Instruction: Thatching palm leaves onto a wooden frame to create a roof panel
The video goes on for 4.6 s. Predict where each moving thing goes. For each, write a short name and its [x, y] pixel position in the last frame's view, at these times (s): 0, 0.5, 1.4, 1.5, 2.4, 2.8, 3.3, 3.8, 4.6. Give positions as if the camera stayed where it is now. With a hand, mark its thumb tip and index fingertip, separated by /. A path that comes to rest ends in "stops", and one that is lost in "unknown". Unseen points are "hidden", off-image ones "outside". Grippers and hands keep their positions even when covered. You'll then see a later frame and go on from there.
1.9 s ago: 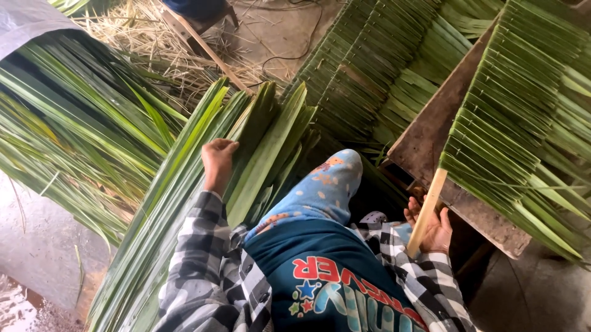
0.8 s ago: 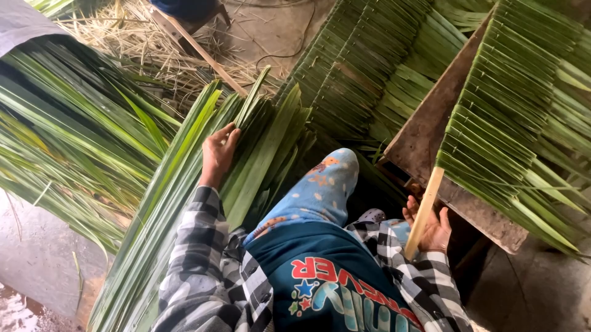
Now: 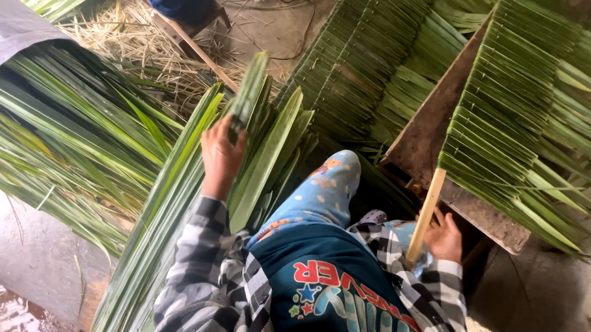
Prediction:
dark green palm leaf: [231, 129] [279, 165] [301, 183] [302, 183] [323, 149] [392, 111] [425, 145] [400, 154] [393, 156]
light green palm leaf: [261, 162] [261, 162] [273, 147] [270, 147] [249, 78] [329, 45] [449, 142] [411, 139] [400, 143]
left hand: [245, 133]/[231, 116] [301, 172]/[286, 144] [274, 168]/[262, 162] [270, 165]/[263, 164] [266, 57]/[276, 54] [398, 77]/[413, 76] [461, 144]/[481, 146] [412, 132]/[426, 132] [402, 139]/[416, 139]
right hand: [451, 211]/[436, 206] [369, 173]/[363, 165] [334, 154]/[333, 158] [337, 151]/[333, 156] [457, 123]/[444, 122] [470, 149]/[466, 141] [451, 174]/[447, 165] [418, 166]/[414, 173] [434, 165]/[426, 180]

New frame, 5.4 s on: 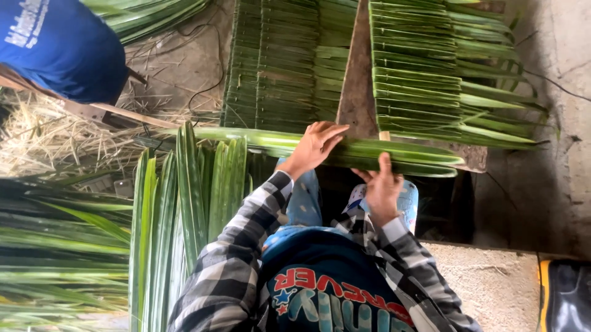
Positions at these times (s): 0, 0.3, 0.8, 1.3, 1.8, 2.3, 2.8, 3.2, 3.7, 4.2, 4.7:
dark green palm leaf: [344, 155] [347, 158] [332, 164] [330, 163] [334, 162] [328, 162] [333, 161] [374, 160] [403, 164] [404, 166] [400, 164]
light green palm leaf: [332, 145] [335, 147] [325, 155] [327, 155] [328, 154] [321, 154] [326, 155] [371, 155] [408, 164] [409, 161] [403, 159]
left hand: [341, 139]/[350, 128] [362, 174]/[370, 149] [372, 170]/[377, 150] [376, 168]/[382, 148] [380, 164]/[382, 149] [359, 149]/[364, 144] [359, 149]/[357, 153] [388, 147]/[369, 157] [375, 147]/[365, 150] [377, 149]/[366, 149] [376, 147]/[370, 148]
right hand: [384, 154]/[382, 159] [422, 167]/[420, 172] [418, 158]/[410, 160] [416, 154]/[412, 161] [388, 155]/[389, 166] [387, 149]/[395, 166] [387, 146]/[393, 161] [386, 149]/[389, 159] [378, 151]/[379, 166] [431, 144]/[409, 160] [417, 148]/[408, 161]

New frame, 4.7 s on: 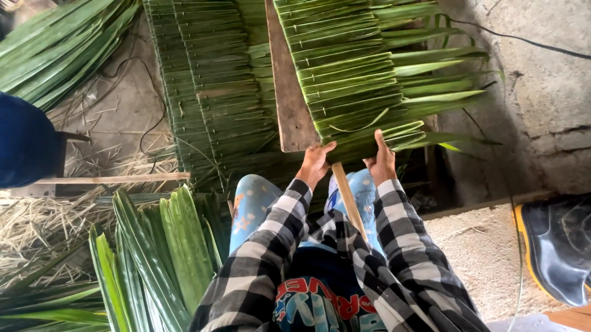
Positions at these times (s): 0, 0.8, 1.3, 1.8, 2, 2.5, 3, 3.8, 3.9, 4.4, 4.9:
dark green palm leaf: [368, 150] [387, 155] [388, 155] [390, 154] [391, 154] [391, 149] [389, 145] [385, 141] [386, 141] [384, 140] [381, 137]
light green palm leaf: [369, 144] [390, 149] [390, 150] [392, 150] [393, 150] [392, 144] [391, 140] [387, 136] [388, 136] [386, 134] [382, 131]
left hand: [338, 141]/[334, 142] [330, 136]/[332, 147] [321, 132]/[325, 139] [321, 158]/[341, 165] [322, 158]/[339, 166] [322, 156]/[346, 164] [320, 154]/[348, 169] [331, 134]/[327, 136] stops
right hand: [379, 130]/[376, 143] [378, 143]/[382, 152] [378, 145]/[380, 155] [377, 141]/[381, 154] [378, 139]/[382, 152] [377, 132]/[384, 150] [376, 128]/[382, 144] [375, 122]/[381, 138] [374, 121]/[379, 136] [373, 122]/[379, 130] [334, 155]/[343, 130]

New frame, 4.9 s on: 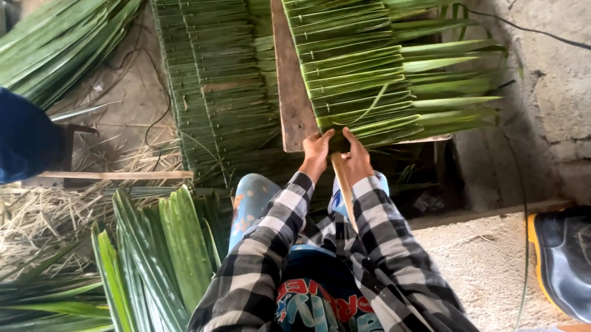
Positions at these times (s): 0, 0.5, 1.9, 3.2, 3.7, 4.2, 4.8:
thin green stitching strip: [369, 109] [369, 109] [339, 130] [346, 125] [341, 127] [343, 124] [338, 123]
left hand: [336, 129]/[331, 132] [361, 102]/[386, 100] [338, 127]/[337, 127] [334, 142]/[336, 139] [315, 150]/[319, 140] [332, 149]/[323, 133] [305, 138]/[318, 131]
right hand: [337, 156]/[347, 131] [347, 132]/[344, 139] [345, 138]/[348, 136] [352, 122]/[352, 131] stops

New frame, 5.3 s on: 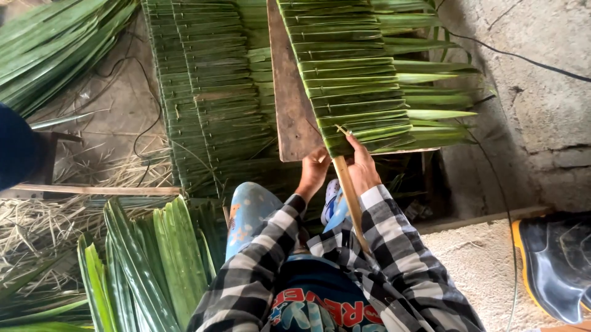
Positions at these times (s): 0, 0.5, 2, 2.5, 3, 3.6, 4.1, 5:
thin green stitching strip: [341, 129] [340, 129] [338, 135] [335, 136] [333, 138] [327, 134] [327, 134] hidden
left hand: [333, 155]/[336, 153] [330, 153]/[332, 155] [327, 149]/[326, 147] [346, 141]/[346, 140] [322, 134]/[329, 139] [367, 202]/[369, 201] [369, 208]/[369, 211] [303, 210]/[304, 205]
right hand: [344, 128]/[346, 138] [346, 131]/[350, 141] [348, 140]/[342, 144] [339, 160]/[339, 143] [346, 139]/[330, 148] [339, 131]/[324, 146] [336, 131]/[333, 150] [333, 160]/[325, 157]

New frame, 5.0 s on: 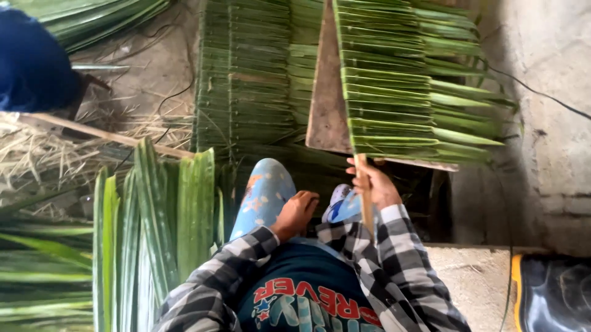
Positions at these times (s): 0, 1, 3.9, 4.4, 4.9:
palm thatch panel on wooden stick: [392, 85] [393, 68] [399, 56] [393, 54] [397, 65]
left hand: [318, 202]/[319, 198] [178, 225]/[142, 225] unknown
right hand: [358, 162]/[350, 159] [382, 160]/[370, 158] [379, 154]/[364, 154] [377, 157]/[361, 157] [385, 156]/[368, 155]

